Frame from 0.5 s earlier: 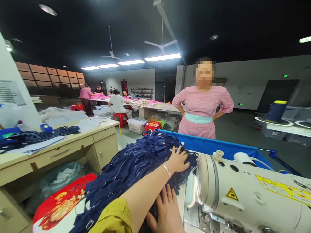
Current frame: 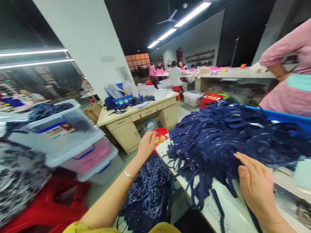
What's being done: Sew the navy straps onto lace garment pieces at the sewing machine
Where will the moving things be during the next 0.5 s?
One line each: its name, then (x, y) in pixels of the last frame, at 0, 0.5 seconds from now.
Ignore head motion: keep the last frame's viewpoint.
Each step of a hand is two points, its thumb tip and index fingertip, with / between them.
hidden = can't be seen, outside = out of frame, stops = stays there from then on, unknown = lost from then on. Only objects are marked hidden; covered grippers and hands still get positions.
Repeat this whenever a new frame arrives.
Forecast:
left hand: (154, 138)/(157, 140) (154, 191)/(155, 175)
right hand: (239, 168)/(233, 156) (232, 169)/(228, 161)

